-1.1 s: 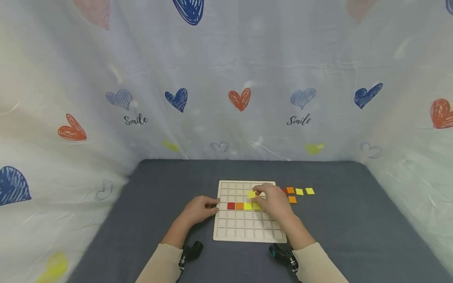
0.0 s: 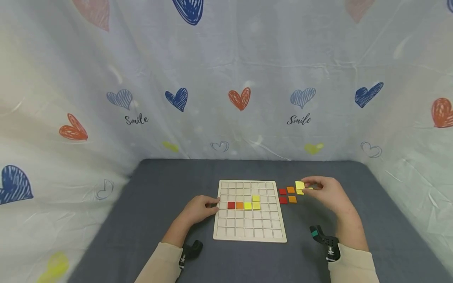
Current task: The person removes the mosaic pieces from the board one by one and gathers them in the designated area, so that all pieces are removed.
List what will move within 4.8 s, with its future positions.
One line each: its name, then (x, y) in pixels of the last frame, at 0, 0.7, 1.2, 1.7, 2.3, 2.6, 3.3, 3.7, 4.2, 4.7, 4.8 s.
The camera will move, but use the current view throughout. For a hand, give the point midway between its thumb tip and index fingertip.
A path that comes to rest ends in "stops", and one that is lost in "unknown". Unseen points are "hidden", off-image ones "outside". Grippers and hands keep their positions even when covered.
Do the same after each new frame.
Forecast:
yellow square tile: (299, 185) (303, 201) stops
pale yellow square tile: (256, 198) (256, 198) (256, 198) (256, 198) (256, 198) (256, 198) (256, 194) (267, 183) (298, 175) (319, 186) (319, 189)
right hand: (301, 186) (306, 202) (303, 200) (287, 189) (257, 198) (254, 200) (256, 195) (268, 184) (300, 176) (321, 187) (321, 191)

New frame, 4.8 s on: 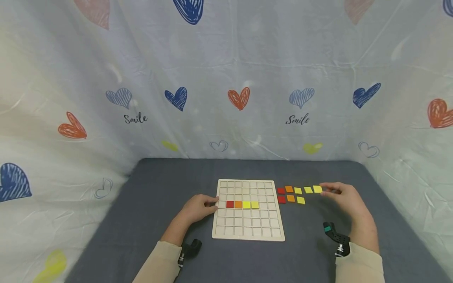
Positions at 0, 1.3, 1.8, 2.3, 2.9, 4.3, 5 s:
pale yellow square tile: (317, 189) (312, 201) stops
red square tile: (230, 204) (230, 204) (230, 204) (230, 204) (230, 204) (247, 190) (272, 185)
right hand: (319, 191) (297, 186) (265, 186) (238, 203) (231, 206) (247, 192) (273, 187)

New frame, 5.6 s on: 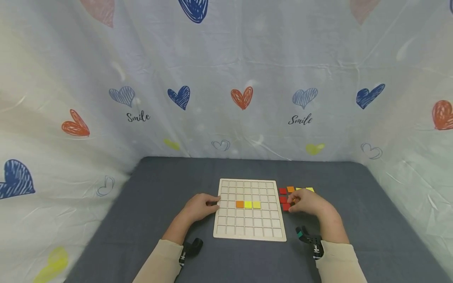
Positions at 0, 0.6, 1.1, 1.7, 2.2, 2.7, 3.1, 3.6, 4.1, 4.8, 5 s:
orange square tile: (239, 204) (239, 204) (239, 204) (239, 204) (239, 204) (239, 203) (240, 198) (257, 185) (287, 180) (298, 207) (297, 209)
right hand: (288, 208) (288, 210) (280, 194) (250, 197) (238, 209) (239, 204) (241, 200) (258, 186) (288, 183) (300, 208) (299, 210)

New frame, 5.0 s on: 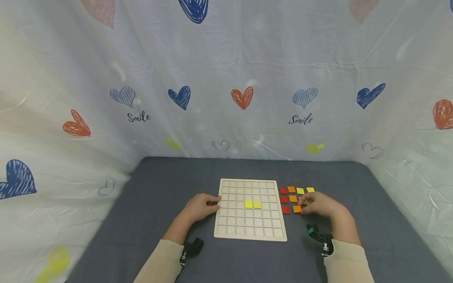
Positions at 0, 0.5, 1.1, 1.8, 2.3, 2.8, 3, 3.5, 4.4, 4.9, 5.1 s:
yellow square tile: (248, 204) (248, 204) (248, 204) (248, 204) (248, 204) (248, 200) (253, 194) (286, 183) (305, 210) stops
right hand: (299, 210) (299, 199) (275, 186) (250, 200) (249, 208) (248, 202) (254, 196) (287, 186) (307, 212) (306, 199) (299, 191)

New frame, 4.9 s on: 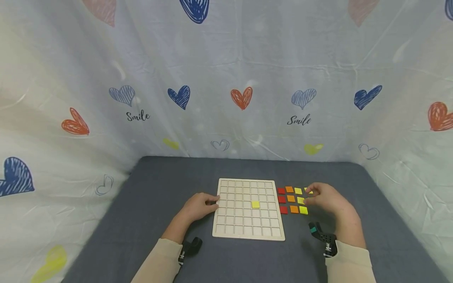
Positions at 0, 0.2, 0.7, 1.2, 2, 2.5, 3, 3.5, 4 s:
pale yellow square tile: (256, 204) (256, 204) (256, 204) (256, 204) (254, 203) (255, 201) (278, 186) (306, 191) hidden
right hand: (304, 199) (298, 191) (268, 189) (260, 210) (256, 203) (257, 201) (280, 188) (307, 193) unknown

